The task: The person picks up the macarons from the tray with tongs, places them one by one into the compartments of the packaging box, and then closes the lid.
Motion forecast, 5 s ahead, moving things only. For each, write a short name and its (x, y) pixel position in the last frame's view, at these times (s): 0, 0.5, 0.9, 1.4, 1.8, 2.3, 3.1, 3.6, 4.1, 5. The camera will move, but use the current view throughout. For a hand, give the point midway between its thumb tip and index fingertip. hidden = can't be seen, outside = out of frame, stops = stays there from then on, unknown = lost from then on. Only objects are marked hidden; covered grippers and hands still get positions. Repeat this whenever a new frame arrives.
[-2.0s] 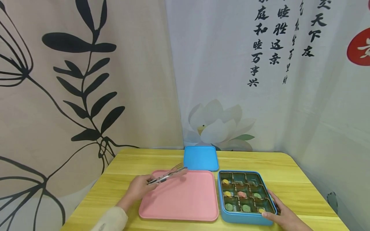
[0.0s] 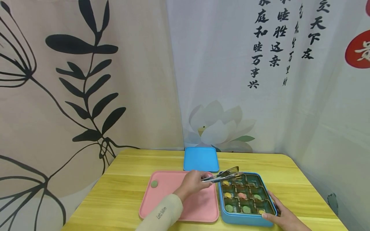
metal tongs: (221, 176) (221, 175) (215, 173) (206, 172) (201, 171) (192, 171) (171, 171) (155, 174) (140, 181) (135, 187)
yellow macaron: (237, 175) (239, 183) stops
left hand: (208, 182) (206, 180) (200, 178) (193, 178) (188, 178) (180, 177) (159, 176) (143, 181) (128, 188) (121, 195)

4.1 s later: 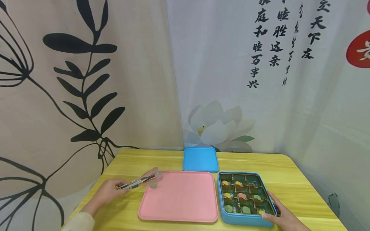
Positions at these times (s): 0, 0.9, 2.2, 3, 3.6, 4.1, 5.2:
metal tongs: (139, 181) (134, 187) (142, 185) (170, 175) (200, 169) (222, 171) (234, 171)
green macaron: (153, 184) (153, 184) (159, 180) (186, 171) (217, 168) (238, 169) (252, 184)
left hand: (126, 189) (120, 196) (129, 192) (157, 181) (186, 175) (206, 176) (217, 177)

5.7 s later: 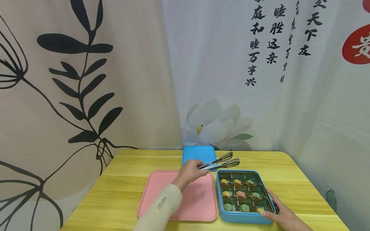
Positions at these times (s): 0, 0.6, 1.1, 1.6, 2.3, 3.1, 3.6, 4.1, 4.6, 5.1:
metal tongs: (218, 163) (190, 156) (164, 155) (146, 161) (136, 173) (136, 177) (131, 181) stops
left hand: (203, 170) (179, 163) (154, 163) (135, 169) (125, 181) (124, 183) (135, 166) (159, 152) (178, 149) (181, 150)

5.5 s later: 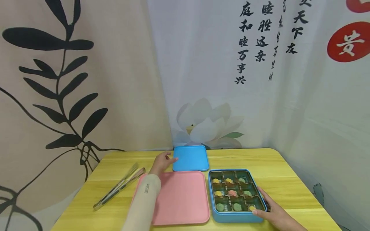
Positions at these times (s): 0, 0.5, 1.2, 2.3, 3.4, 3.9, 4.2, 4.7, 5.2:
blue box lid: (191, 158) (191, 158) (191, 158) (191, 158) (187, 155) (191, 150) (198, 149) (209, 153) (214, 156)
left hand: (171, 156) (172, 162) (171, 164) (170, 164) (165, 157) (168, 154) (173, 153) (183, 156) (188, 159)
right hand: (252, 196) (253, 196) (253, 197) (253, 197) (253, 197) (255, 186) (248, 167) (233, 155) (230, 156)

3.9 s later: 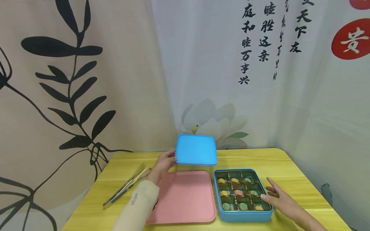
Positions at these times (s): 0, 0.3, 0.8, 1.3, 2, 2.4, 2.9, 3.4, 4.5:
blue box lid: (196, 150) (203, 149) (214, 152) (219, 155) (217, 156) (218, 158) (218, 157) (219, 156) (220, 152)
left hand: (173, 154) (179, 153) (188, 156) (193, 158) (192, 154) (192, 155) (193, 155) (193, 154) (195, 151)
right hand: (261, 185) (253, 167) (238, 154) (235, 155) (234, 156) (237, 157) (237, 157) (236, 154) (238, 150)

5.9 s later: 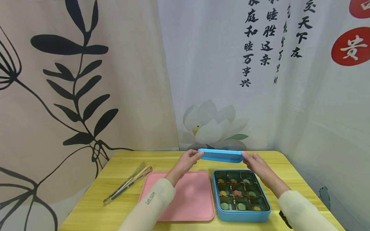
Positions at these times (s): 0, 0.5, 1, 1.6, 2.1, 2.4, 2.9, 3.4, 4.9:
blue box lid: (221, 155) (222, 157) (226, 160) (230, 166) (234, 173) (238, 177) (242, 184) (241, 188) (242, 188)
left hand: (198, 153) (199, 155) (203, 161) (206, 167) (210, 177) (213, 181) (217, 189) (216, 196) (218, 192)
right hand: (240, 156) (240, 157) (245, 163) (249, 174) (253, 184) (257, 188) (262, 195) stops

